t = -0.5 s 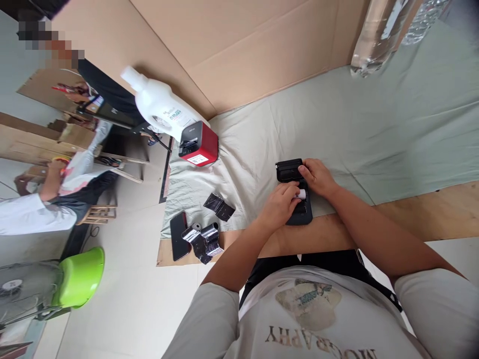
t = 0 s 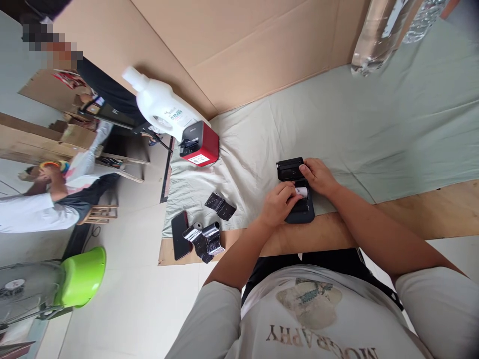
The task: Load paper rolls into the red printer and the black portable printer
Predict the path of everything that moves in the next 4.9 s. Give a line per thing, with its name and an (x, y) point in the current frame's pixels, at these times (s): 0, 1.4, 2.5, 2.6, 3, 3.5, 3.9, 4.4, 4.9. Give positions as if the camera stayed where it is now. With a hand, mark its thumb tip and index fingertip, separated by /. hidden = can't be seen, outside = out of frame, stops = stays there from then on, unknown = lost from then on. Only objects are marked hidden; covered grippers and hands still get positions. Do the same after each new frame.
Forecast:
black portable printer: (297, 193) (297, 193) (298, 193) (298, 193) (298, 201) (300, 201) (299, 201) (291, 209) (287, 209)
left hand: (300, 194)/(296, 197) (300, 194)/(297, 192) (299, 194)/(298, 193) (300, 202)/(300, 202) (297, 215)/(303, 212) (293, 208)/(295, 199) (291, 210)/(295, 200) (282, 208)/(274, 185) (278, 206)/(274, 187)
right hand: (300, 166)/(298, 170) (300, 166)/(300, 171) (301, 164)/(298, 171) (301, 164)/(295, 169) (292, 187)/(296, 183) (292, 193)/(284, 177) (291, 193)/(290, 179) (286, 208)/(289, 179) (284, 209)/(286, 186)

